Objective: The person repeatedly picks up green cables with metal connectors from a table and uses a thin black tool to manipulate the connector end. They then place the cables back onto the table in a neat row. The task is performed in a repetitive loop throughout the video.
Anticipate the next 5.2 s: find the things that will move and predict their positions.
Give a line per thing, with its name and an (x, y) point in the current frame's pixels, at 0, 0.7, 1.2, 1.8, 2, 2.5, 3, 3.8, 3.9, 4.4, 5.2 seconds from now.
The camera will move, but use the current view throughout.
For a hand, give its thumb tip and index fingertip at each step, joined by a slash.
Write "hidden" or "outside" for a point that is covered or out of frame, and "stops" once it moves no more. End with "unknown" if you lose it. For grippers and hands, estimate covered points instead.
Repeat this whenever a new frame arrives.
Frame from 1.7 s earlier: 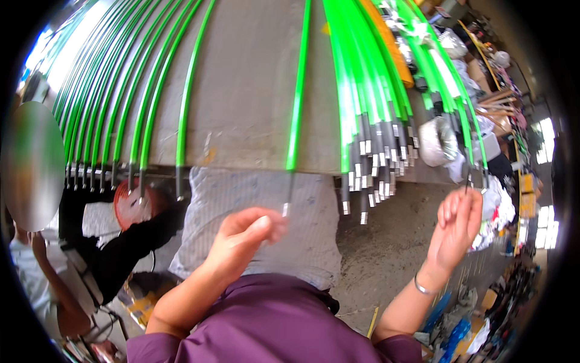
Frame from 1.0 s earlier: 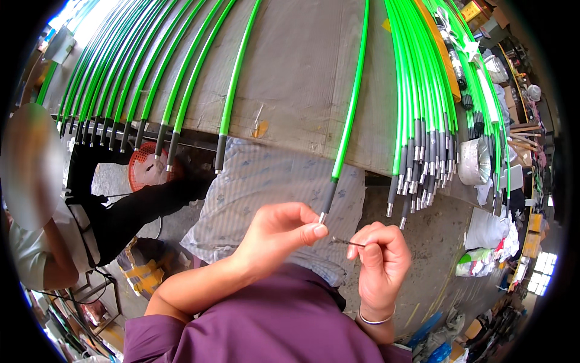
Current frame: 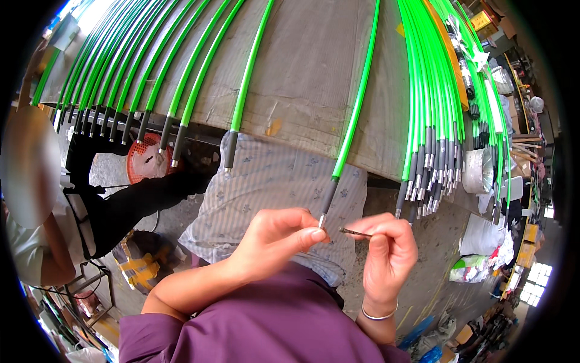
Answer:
green cable with metal connector: (362, 91) (364, 97) (364, 97) (364, 98) (365, 98) (365, 99) (377, 106) (346, 106) (345, 106) (341, 105) (326, 102)
thin black tool: (357, 233) (348, 230) (345, 234) (344, 234) (344, 229) (351, 230) (360, 242) (369, 246) (365, 250) (365, 251) (372, 227)
left hand: (321, 233)/(319, 239) (319, 236)/(316, 236) (324, 240)/(310, 237) (322, 237)/(312, 239) (319, 234)/(318, 240) (316, 185)/(320, 196) (360, 201)/(363, 191) (355, 208)/(353, 193) (354, 207)/(350, 193) (355, 205)/(353, 190) (342, 202)/(357, 192)
right hand: (372, 233)/(369, 233) (366, 236)/(370, 241) (361, 240)/(369, 243) (359, 244)/(369, 246) (357, 238)/(362, 240) (352, 239)/(349, 235) (335, 247)/(332, 244) (339, 245)/(338, 243) (340, 243)/(340, 242) (342, 243)/(343, 244) (331, 234)/(339, 226)

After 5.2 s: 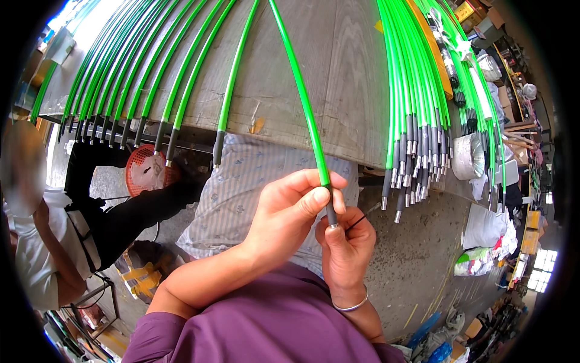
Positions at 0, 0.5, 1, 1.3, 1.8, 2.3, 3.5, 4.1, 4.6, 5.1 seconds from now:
green cable with metal connector: (305, 100) (302, 99) (313, 100) (316, 100) (294, 99) (161, 98) (65, 77) (69, 55) hidden hidden
green cable with metal connector: (391, 95) (391, 95) (391, 95) (391, 95) (391, 95) (391, 95) (391, 95) (391, 95) (340, 87) (335, 86)
thin black tool: (361, 219) (351, 230) (339, 230) (340, 230) (347, 224) (352, 215) (353, 220) (405, 241) (387, 234) (330, 214)
left hand: (325, 191)/(340, 182) (314, 186)/(331, 171) (319, 189)/(330, 176) (319, 189)/(330, 176) (311, 188)/(328, 172) (170, 202)/(193, 181) (46, 130)/(42, 129) (364, 194)/(362, 200) (307, 180)/(308, 185) (301, 218)/(302, 218)
right hand: (320, 227)/(328, 220) (358, 235)/(359, 238) (355, 238)/(360, 239) (355, 235)/(360, 239) (353, 228)/(359, 229) (360, 226)/(367, 226) (362, 225)/(361, 229) (411, 250)/(402, 250) (394, 240)/(389, 242) (344, 220)/(344, 226)

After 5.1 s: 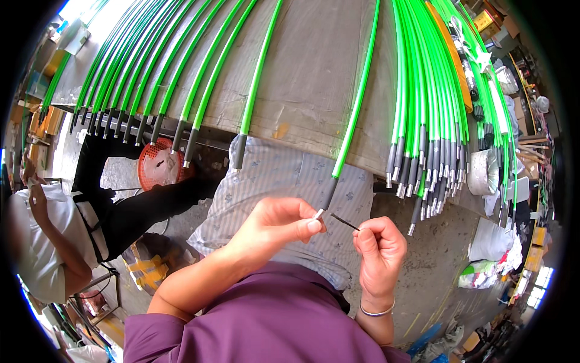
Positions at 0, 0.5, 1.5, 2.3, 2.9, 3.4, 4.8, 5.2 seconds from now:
green cable with metal connector: (362, 95) (361, 95) (361, 96) (361, 98) (355, 105) (327, 102) (168, 69) (86, 59)
thin black tool: (346, 222) (342, 225) (342, 230) (367, 235) (367, 238) (367, 240) (364, 219) (366, 219)
left hand: (318, 225)/(319, 225) (321, 230)/(320, 233) (322, 233)/(311, 233) (309, 204)/(309, 202) (356, 203)/(358, 190) (351, 202)/(351, 185) (167, 168)/(181, 165) (68, 132)/(73, 137)
right hand: (360, 229)/(360, 235) (356, 231)/(358, 237) (354, 243)/(364, 246) (368, 239)/(363, 233) (339, 244)/(340, 239) (347, 236)/(343, 238) (361, 249)/(344, 229) (360, 237)/(347, 232)

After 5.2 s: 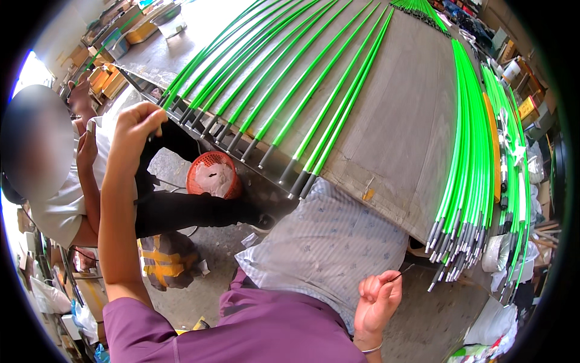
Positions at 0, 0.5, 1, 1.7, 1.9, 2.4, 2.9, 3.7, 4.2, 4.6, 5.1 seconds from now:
green cable with metal connector: (201, 56) (190, 42) (189, 50) hidden hidden hidden hidden hidden hidden hidden hidden
green cable with metal connector: (455, 145) (455, 145) (455, 145) (453, 172) (445, 182) (435, 185) (433, 182) (430, 183) (434, 176) (443, 174) (439, 166)
thin black tool: (401, 273) (398, 272) (405, 286) (413, 303) (406, 301) (393, 275) (388, 269) (416, 285) (505, 268) (507, 260) (502, 257)
left hand: (163, 113)/(164, 120) (148, 93)/(144, 94) (142, 79)/(139, 74) (405, 258)/(421, 248) (383, 267)/(401, 261) (387, 267)/(386, 265) (383, 267)/(379, 270) (377, 267)/(370, 267) (377, 258)/(369, 255) (376, 229)/(387, 225) (405, 209)/(413, 204)
right hand: (396, 285)/(383, 281) (388, 283)/(379, 281) (384, 286)/(378, 282) (407, 311)/(398, 302) (398, 304)/(394, 300) (397, 287)/(398, 287) (394, 279)/(395, 280) (420, 294)/(426, 294) (506, 275)/(506, 275) (508, 265)/(509, 265) (509, 261)/(504, 268)

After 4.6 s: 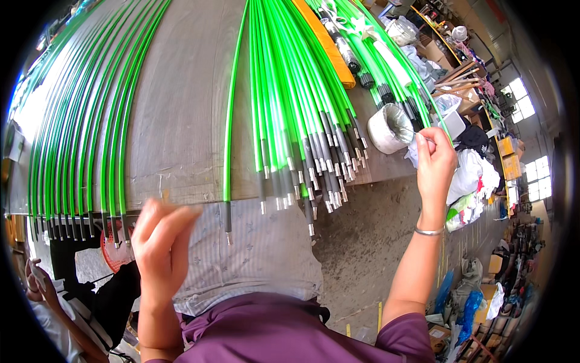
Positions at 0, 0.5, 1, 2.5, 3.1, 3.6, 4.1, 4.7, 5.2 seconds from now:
green cable with metal connector: (230, 113) (222, 110) (207, 117) (205, 167) (214, 167) (212, 171) (212, 172) (212, 171) (220, 166)
thin black tool: (417, 133) (408, 133) (427, 131) (423, 191) (259, 283) (263, 280) (262, 281) (270, 271) (275, 264)
left hand: (192, 224)/(196, 214) (212, 180)/(217, 170) (198, 188)/(202, 173) (197, 280)/(199, 274) (238, 289)/(240, 286) (239, 291)/(239, 290) (242, 291)/(238, 294) (242, 292)/(244, 291) (231, 254)/(244, 246)
right hand: (422, 137)/(424, 137) (420, 133)/(419, 142) (434, 138)/(427, 146) (431, 207)/(420, 216) (270, 289)/(280, 282) (275, 286)/(283, 282) (273, 287)/(281, 284) (284, 272)/(289, 270) (273, 276)/(273, 271)

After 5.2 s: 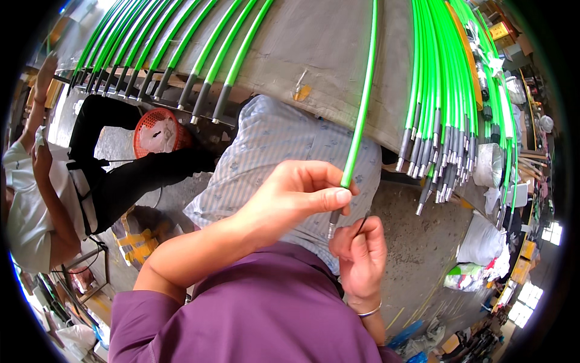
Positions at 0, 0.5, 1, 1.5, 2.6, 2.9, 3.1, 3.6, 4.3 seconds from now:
green cable with metal connector: (365, 100) (368, 111) (342, 105) (335, 99) (106, 2) (102, 1) outside hidden hidden
green cable with metal connector: (415, 77) (415, 77) (415, 77) (415, 77) (415, 77) (415, 77) (415, 77) (415, 77) (403, 51)
thin black tool: (362, 225) (373, 244) (379, 233) (380, 217) (367, 206) (363, 203) (377, 209) hidden hidden
left hand: (349, 194)/(354, 192) (371, 209)/(371, 198) (363, 203)/(367, 194) (359, 199)/(364, 193) (74, 81)/(71, 80) (63, 80)/(60, 83) (71, 47)/(68, 40) (367, 179)/(390, 170) (308, 197)/(317, 185)
right hand: (355, 238)/(352, 232) (349, 243)/(348, 241) (358, 232)/(346, 238) (347, 220)/(348, 223) (352, 213)/(338, 219) (350, 216)/(333, 222) (359, 221)/(350, 220) (489, 224)/(486, 223) (501, 183)/(501, 187)

